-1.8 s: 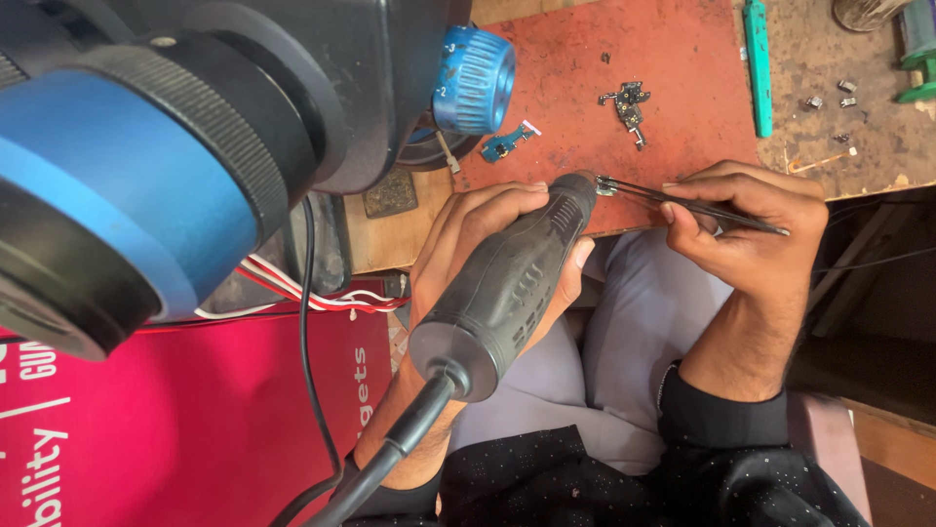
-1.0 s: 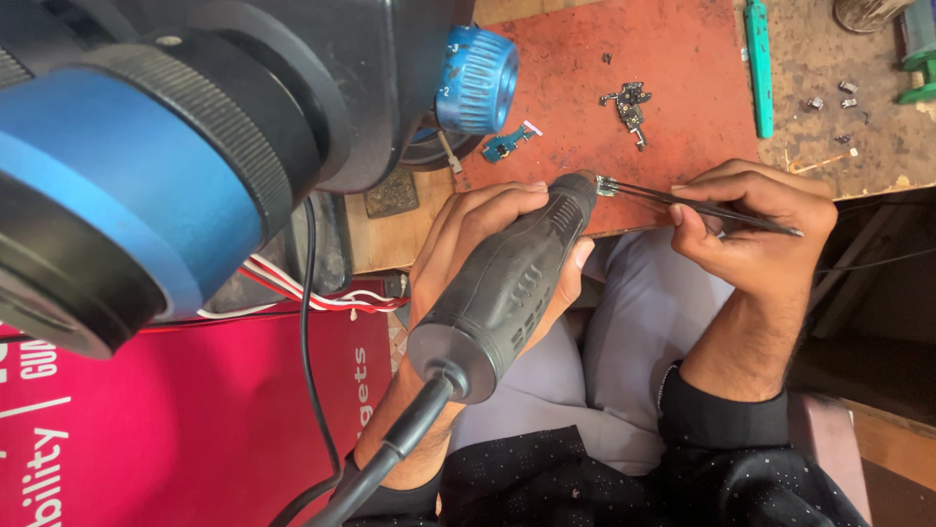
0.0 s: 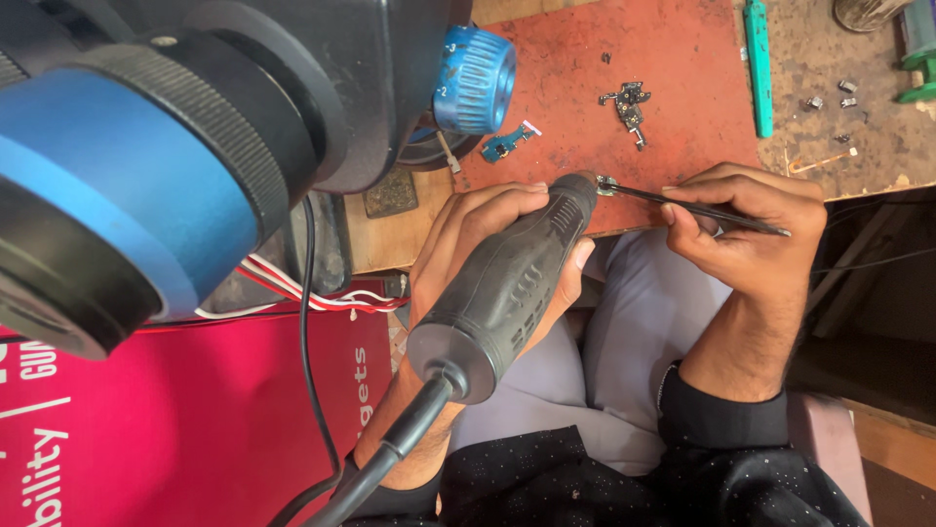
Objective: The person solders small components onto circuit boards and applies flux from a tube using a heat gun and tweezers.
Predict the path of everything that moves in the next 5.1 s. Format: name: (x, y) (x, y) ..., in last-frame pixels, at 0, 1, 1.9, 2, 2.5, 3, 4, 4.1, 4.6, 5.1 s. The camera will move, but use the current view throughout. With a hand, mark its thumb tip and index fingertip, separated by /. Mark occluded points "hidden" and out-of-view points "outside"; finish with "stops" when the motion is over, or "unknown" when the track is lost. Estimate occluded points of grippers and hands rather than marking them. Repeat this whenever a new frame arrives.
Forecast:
dark gray heat gun: (505, 287) (503, 288) (500, 288) (500, 288) (495, 295) (488, 308) stops
left hand: (585, 249)/(538, 195) (583, 249)/(536, 194) (579, 249)/(532, 194) (579, 249)/(532, 194) (579, 247)/(531, 197) (578, 249)/(523, 201) (571, 250)/(511, 202) stops

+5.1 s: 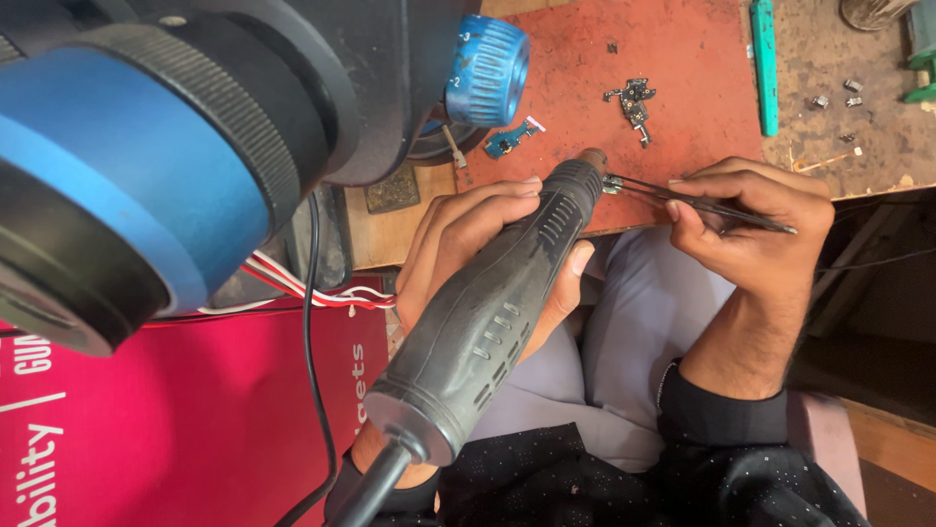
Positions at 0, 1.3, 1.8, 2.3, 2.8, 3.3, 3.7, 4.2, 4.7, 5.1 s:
dark gray heat gun: (493, 306) (519, 278) (512, 279) (509, 279) (510, 280) (516, 280) (518, 278) (516, 273) (470, 344) (469, 329)
left hand: (582, 243)/(529, 196) (592, 244)/(547, 186) (592, 244)/(545, 185) (589, 242)/(541, 185) (590, 240)/(542, 185) (598, 246)/(550, 188) (594, 243)/(545, 189) (596, 243)/(545, 190) (574, 262)/(518, 233) (543, 308)/(427, 285)

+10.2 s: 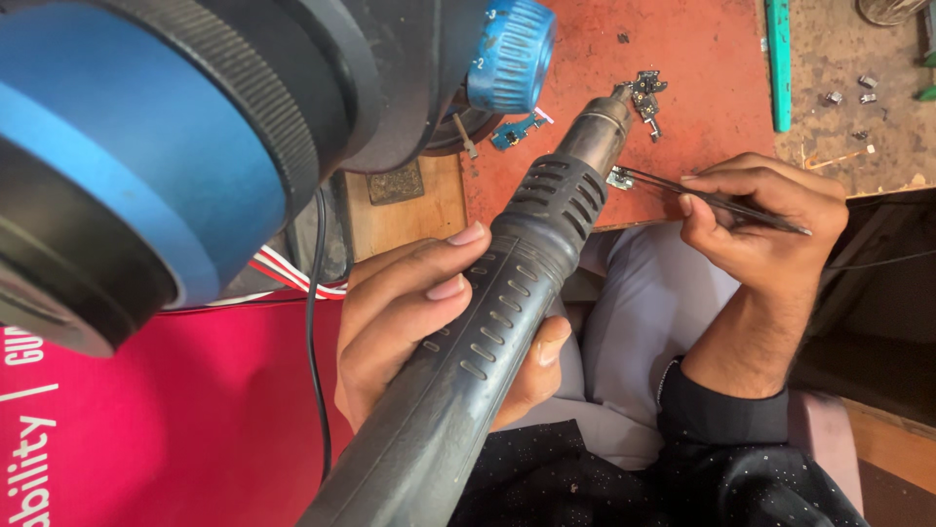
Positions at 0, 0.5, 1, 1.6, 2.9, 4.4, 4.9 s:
dark gray heat gun: (486, 319) (487, 320) (486, 321) (485, 319) (510, 290) (529, 275) (530, 272)
left hand: (555, 299)/(448, 283) (560, 302)/(447, 285) (553, 299)/(444, 286) (553, 300)/(444, 282) (602, 246)/(555, 202) (606, 242)/(555, 188) (608, 242)/(556, 188)

